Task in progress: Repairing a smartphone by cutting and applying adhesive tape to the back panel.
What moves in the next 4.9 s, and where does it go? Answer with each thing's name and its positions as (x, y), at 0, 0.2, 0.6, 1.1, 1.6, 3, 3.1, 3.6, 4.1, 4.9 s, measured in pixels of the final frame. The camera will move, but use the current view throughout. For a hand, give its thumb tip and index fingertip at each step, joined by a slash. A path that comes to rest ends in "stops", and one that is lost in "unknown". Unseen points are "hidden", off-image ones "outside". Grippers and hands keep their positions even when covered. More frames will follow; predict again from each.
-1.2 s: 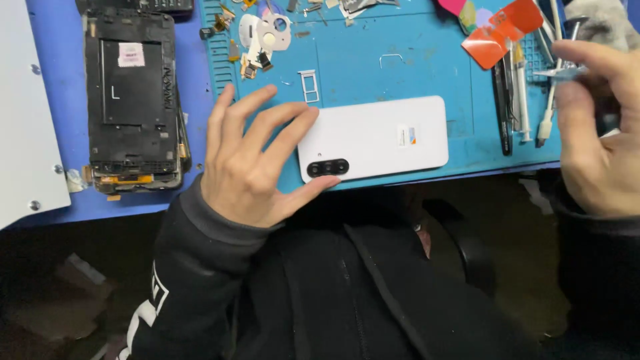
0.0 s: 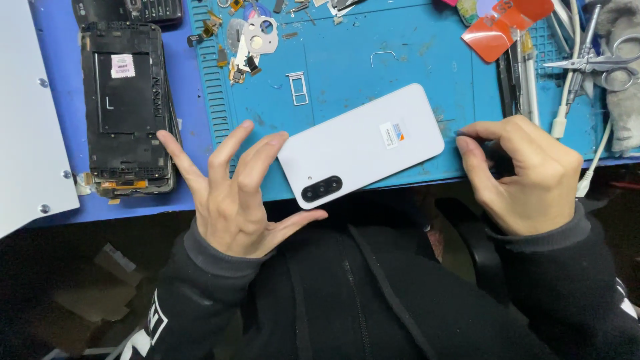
white smartphone: (360, 146) (366, 154) (375, 179) (373, 191) (379, 193) (380, 195) (379, 196) (377, 198) (370, 199) (372, 199)
small thin metal blade: (459, 134) (453, 135) (424, 129) (397, 126) hidden hidden hidden hidden (367, 119) (375, 127)
left hand: (330, 217)/(269, 143) (327, 211)/(285, 158) (326, 234)/(338, 220) (383, 265)/(414, 248) (399, 251)/(409, 244) (398, 257)/(413, 250) (396, 255)/(413, 251) (394, 264)/(408, 257) (377, 273)/(397, 254) (373, 275)/(394, 253)
right hand: (465, 137)/(472, 130) (461, 139)/(466, 130) (436, 136)/(437, 120) (408, 133)/(406, 119) (426, 143)/(413, 117) (396, 147)/(376, 114) (393, 143)/(378, 117) (368, 139)/(360, 120) (369, 137)/(357, 102) (397, 136)/(385, 120)

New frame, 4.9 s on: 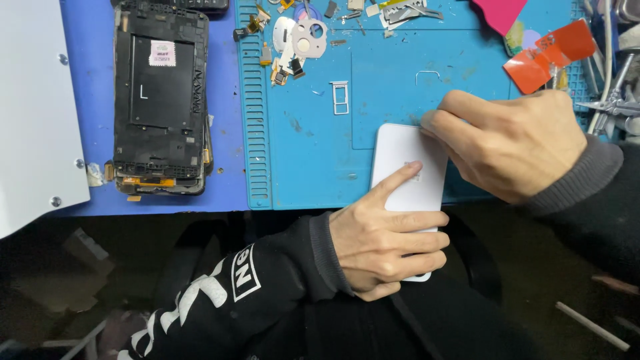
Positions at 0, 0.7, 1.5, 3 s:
small thin metal blade: (421, 126) (434, 131) (444, 128) hidden
right hand: (444, 138)/(434, 120) (450, 142)/(449, 128) (452, 133)/(461, 125) (415, 138)/(418, 126)

